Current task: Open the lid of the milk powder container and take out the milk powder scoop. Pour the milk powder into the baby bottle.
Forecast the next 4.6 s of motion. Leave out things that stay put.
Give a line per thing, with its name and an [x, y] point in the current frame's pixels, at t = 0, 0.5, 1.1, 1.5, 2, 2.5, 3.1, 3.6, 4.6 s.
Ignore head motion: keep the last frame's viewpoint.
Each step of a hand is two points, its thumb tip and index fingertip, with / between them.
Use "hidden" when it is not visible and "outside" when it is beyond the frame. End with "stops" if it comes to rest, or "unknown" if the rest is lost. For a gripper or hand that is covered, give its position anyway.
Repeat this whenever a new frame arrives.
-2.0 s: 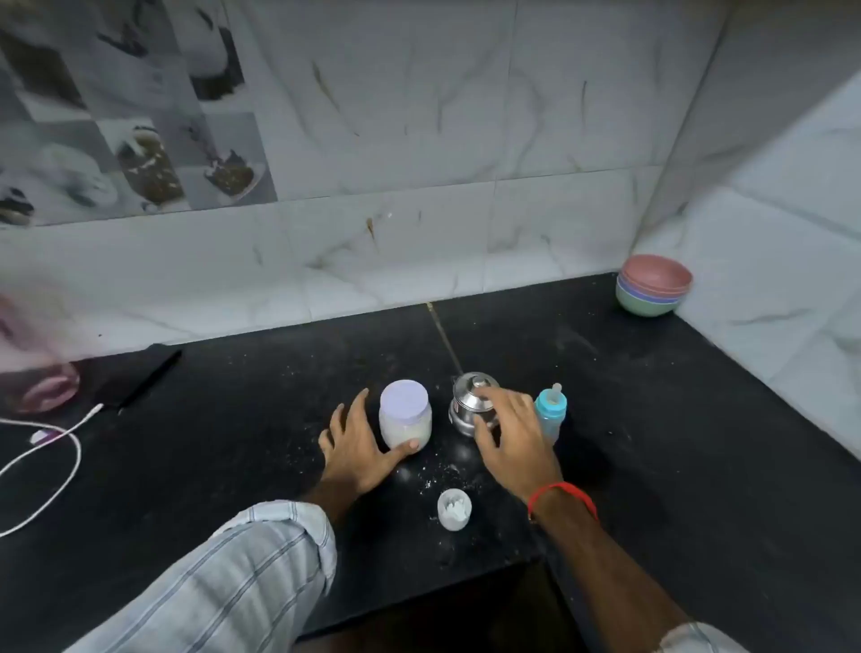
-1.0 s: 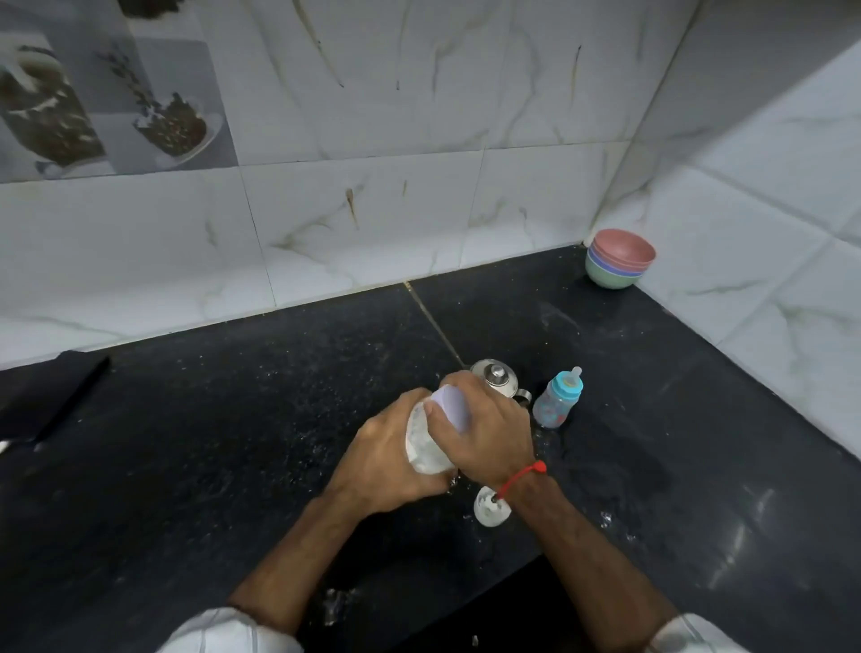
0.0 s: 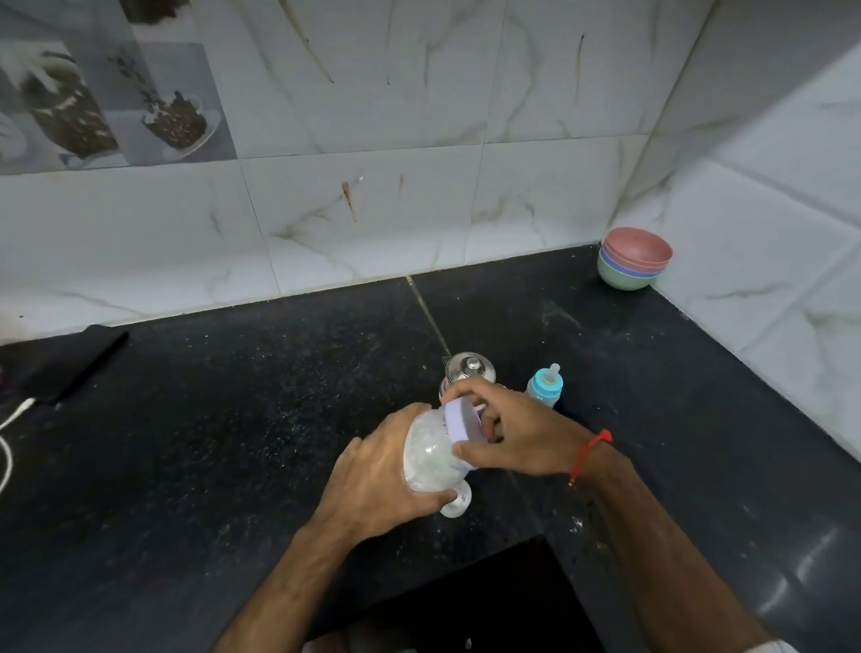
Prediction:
clear milk powder jar: [432, 452] [399, 449] [432, 461] [441, 466] [434, 466] [406, 462] [392, 461] [391, 459] [409, 470]
lavender jar lid: [464, 424] [502, 471] [501, 477] [501, 477] [501, 477] [501, 477] [501, 477] [501, 477] hidden
pale green scoop: hidden [427, 437] [459, 454] [474, 450] [456, 453] [484, 453] [470, 493] [469, 495] [436, 466]
left hand: [465, 496]/[436, 409] [439, 501]/[389, 409] [464, 513]/[425, 410] [479, 516]/[434, 414] [462, 518]/[421, 417] [434, 511]/[387, 415] [422, 507]/[372, 415] [422, 505]/[372, 412] [439, 523]/[397, 424]
right hand: [456, 450]/[446, 404] [489, 495]/[511, 487] [465, 445]/[465, 431] [465, 449]/[476, 447] [470, 453]/[475, 461] [509, 463]/[508, 474] [486, 504]/[489, 508] [492, 513]/[490, 510] [450, 462]/[456, 462]

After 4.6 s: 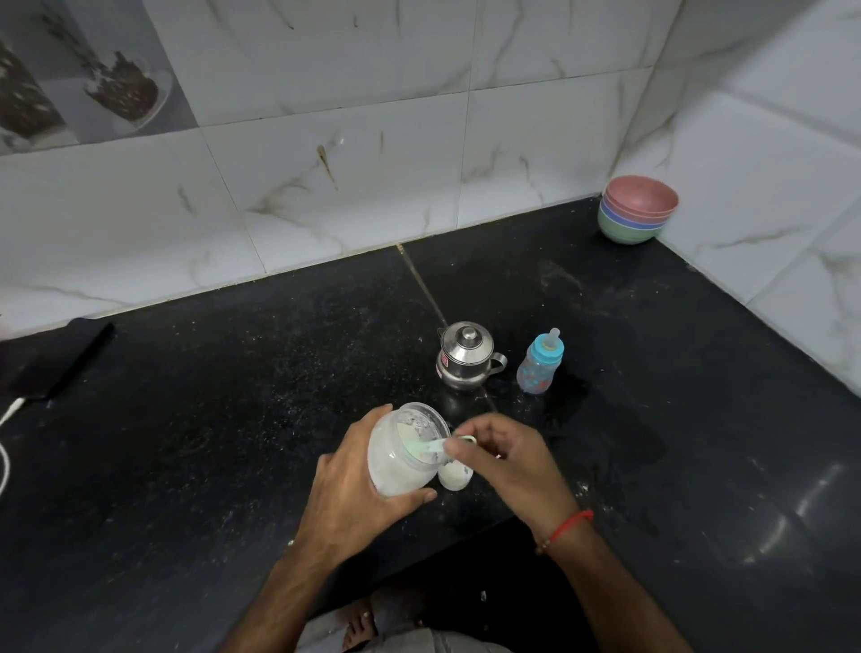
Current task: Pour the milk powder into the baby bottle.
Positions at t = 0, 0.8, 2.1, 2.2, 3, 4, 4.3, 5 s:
clear milk powder jar: [405, 450] [394, 400] [371, 382] stops
lavender jar lid: hidden [487, 439] [390, 445] [364, 466] [360, 476] stops
pale green scoop: [432, 446] [406, 380] [381, 364] stops
clear printed baby bottle: [535, 373] [535, 373] [535, 373] [535, 373] [536, 372] [475, 431] [478, 443] [387, 414]
blue nipple cap: [548, 346] [548, 346] [548, 346] [548, 346] [548, 347] [491, 388] [505, 404] [502, 450]
left hand: [439, 501]/[391, 403] [428, 438]/[383, 366] [340, 416]/[292, 368] [318, 419]/[287, 372] [460, 438]/[465, 411] [491, 460]/[496, 417] [491, 474]/[496, 421] [422, 429]/[394, 390]
right hand: [447, 440]/[453, 439] [476, 467]/[483, 408] [391, 474]/[390, 407] [371, 495]/[361, 430] [522, 356]/[554, 329] [515, 385]/[510, 338] [474, 424]/[477, 360] [486, 464]/[494, 426]

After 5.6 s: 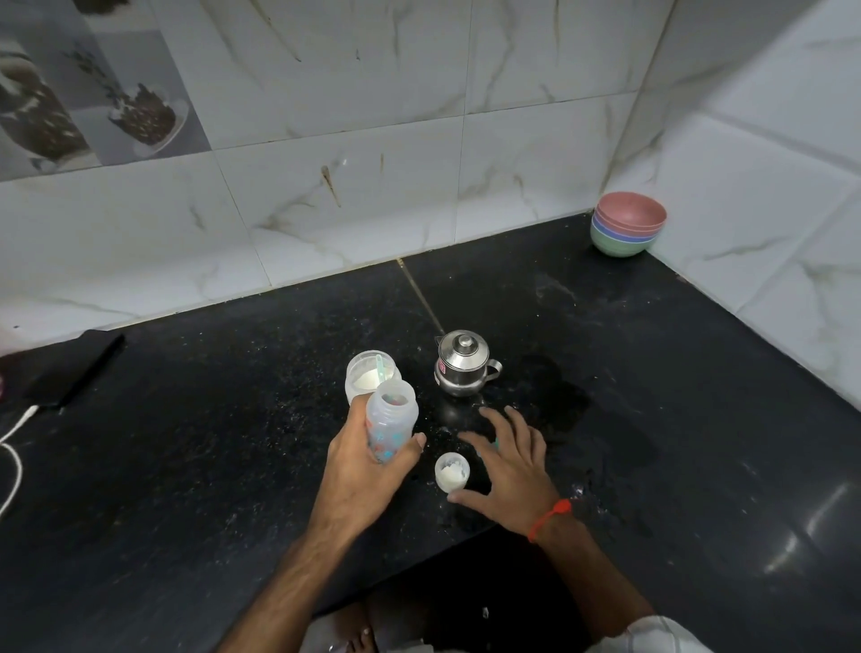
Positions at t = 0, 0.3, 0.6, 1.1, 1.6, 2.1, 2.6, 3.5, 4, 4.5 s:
small translucent cup: [452, 473] [460, 445] [473, 396] [476, 378] [487, 359] [495, 350] [492, 346] [502, 349] [499, 351] [530, 360]
clear printed baby bottle: [390, 423] [394, 428] [422, 442] [451, 434] [474, 414] [483, 405] [483, 404] [489, 406] [486, 407] [433, 404]
left hand: [421, 438]/[395, 406] [423, 443]/[396, 409] [440, 463]/[419, 425] [473, 455]/[453, 410] [500, 434]/[477, 383] [507, 424]/[483, 373] [509, 421]/[483, 370] [514, 427]/[489, 377] [511, 426]/[489, 376] [458, 424]/[437, 390]
right hand: [449, 496]/[461, 434] [455, 469]/[463, 426] [473, 422]/[476, 371] [476, 409]/[452, 365] [483, 397]/[468, 363] [503, 375]/[483, 350] [501, 369]/[484, 347] [514, 382]/[495, 354] [513, 382]/[494, 356] [517, 385]/[531, 343]

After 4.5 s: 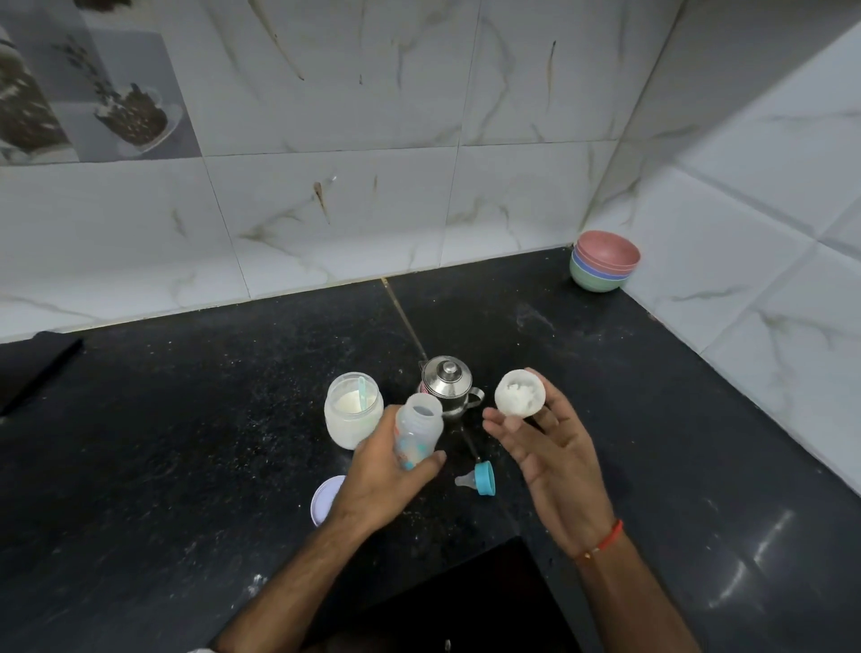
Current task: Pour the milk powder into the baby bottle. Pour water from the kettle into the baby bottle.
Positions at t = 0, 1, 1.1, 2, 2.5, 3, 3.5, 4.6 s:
small translucent cup: [519, 394] [421, 471] [423, 482] [448, 406] [461, 397] [486, 397] [418, 483] [419, 481]
clear printed baby bottle: [417, 432] [356, 463] [356, 465] [422, 458] [438, 447] [427, 448] [366, 456] [383, 432]
left hand: [442, 454]/[422, 418] [384, 480]/[363, 446] [383, 482]/[362, 448] [444, 478]/[425, 435] [461, 464]/[444, 422] [450, 469]/[432, 431] [392, 475]/[372, 439] [410, 445]/[389, 416]
right hand: [506, 419]/[519, 376] [407, 507]/[422, 460] [412, 514]/[420, 465] [448, 427]/[423, 401] [464, 420]/[443, 408] [477, 416]/[491, 377] [409, 507]/[419, 462] [478, 373]/[482, 384]

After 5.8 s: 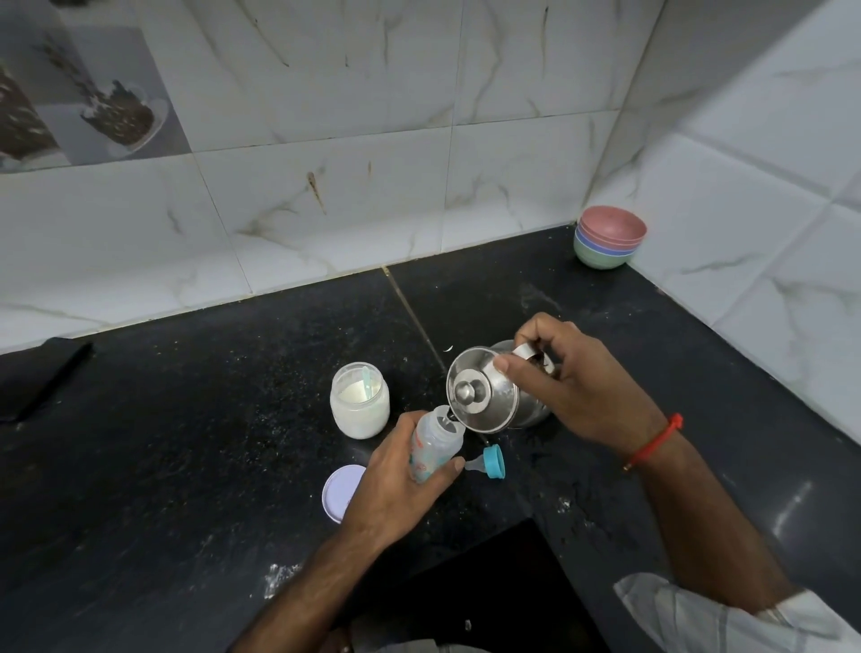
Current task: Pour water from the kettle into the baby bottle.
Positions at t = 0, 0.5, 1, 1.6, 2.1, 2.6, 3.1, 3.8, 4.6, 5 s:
clear printed baby bottle: [435, 446] [436, 455] [437, 457] [437, 457] [437, 459] [440, 462] [439, 463] [440, 466] [412, 446] [377, 441]
small steel kettle: [500, 388] [502, 396] [507, 383] [510, 365] [515, 359] [517, 361] [514, 361] [512, 357] [485, 389] [476, 384]
left hand: [460, 459]/[440, 421] [462, 471]/[439, 430] [460, 474]/[439, 433] [461, 474]/[438, 433] [460, 475]/[439, 436] [462, 479]/[442, 437] [462, 481]/[441, 440] [463, 485]/[442, 442] [442, 458]/[417, 424] [415, 447]/[381, 408]
right hand: [498, 361]/[519, 365] [497, 366]/[518, 367] [503, 359]/[523, 357] [508, 347]/[530, 344] [511, 345]/[534, 342] [512, 348]/[532, 345] [507, 356]/[530, 350] [504, 354]/[529, 345] [519, 369]/[526, 380] [505, 379]/[508, 389]

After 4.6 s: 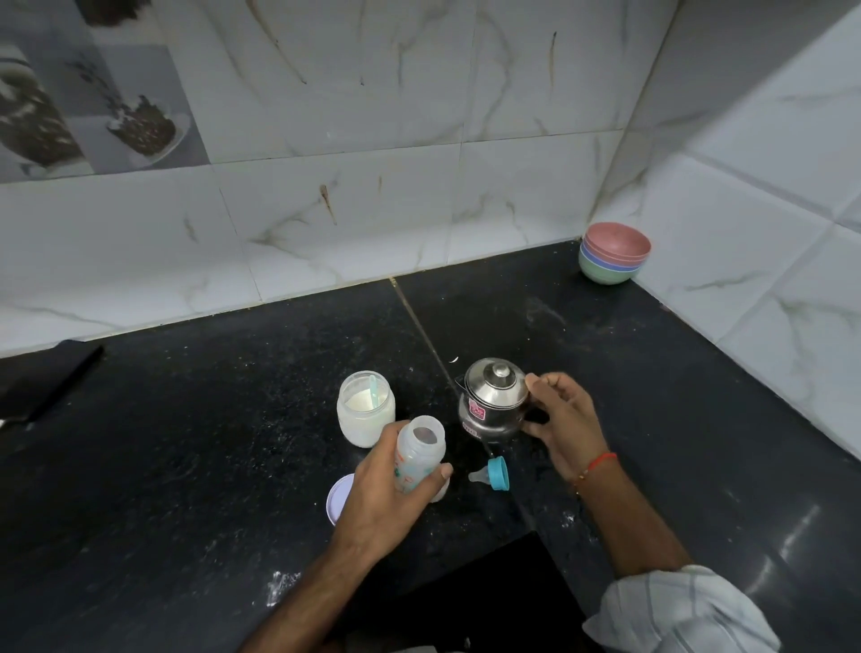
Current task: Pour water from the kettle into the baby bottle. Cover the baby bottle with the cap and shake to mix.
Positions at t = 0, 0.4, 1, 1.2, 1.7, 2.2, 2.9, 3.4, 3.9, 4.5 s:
clear printed baby bottle: [418, 455] [384, 449] [411, 463] [427, 475] [453, 498] [447, 498] [444, 486] [451, 493] [479, 504] [480, 493]
blue nipple cap: [495, 474] [495, 474] [498, 472] [501, 454] [480, 456] [478, 468] [466, 451] [481, 467] [516, 470] [515, 461]
left hand: [448, 468]/[424, 434] [422, 455]/[389, 417] [443, 476]/[415, 439] [458, 493]/[431, 450] [483, 518]/[459, 466] [483, 518]/[464, 462] [481, 502]/[455, 451] [485, 514]/[465, 459] [504, 513]/[496, 461] [505, 508]/[496, 456]
right hand: [525, 381]/[532, 393] [510, 391]/[513, 401] [485, 482]/[479, 457] [490, 452]/[494, 434] [476, 454]/[479, 433] [458, 480]/[473, 448] [487, 466]/[472, 447] [474, 482]/[501, 430] [477, 471]/[511, 423] [481, 469]/[494, 421]

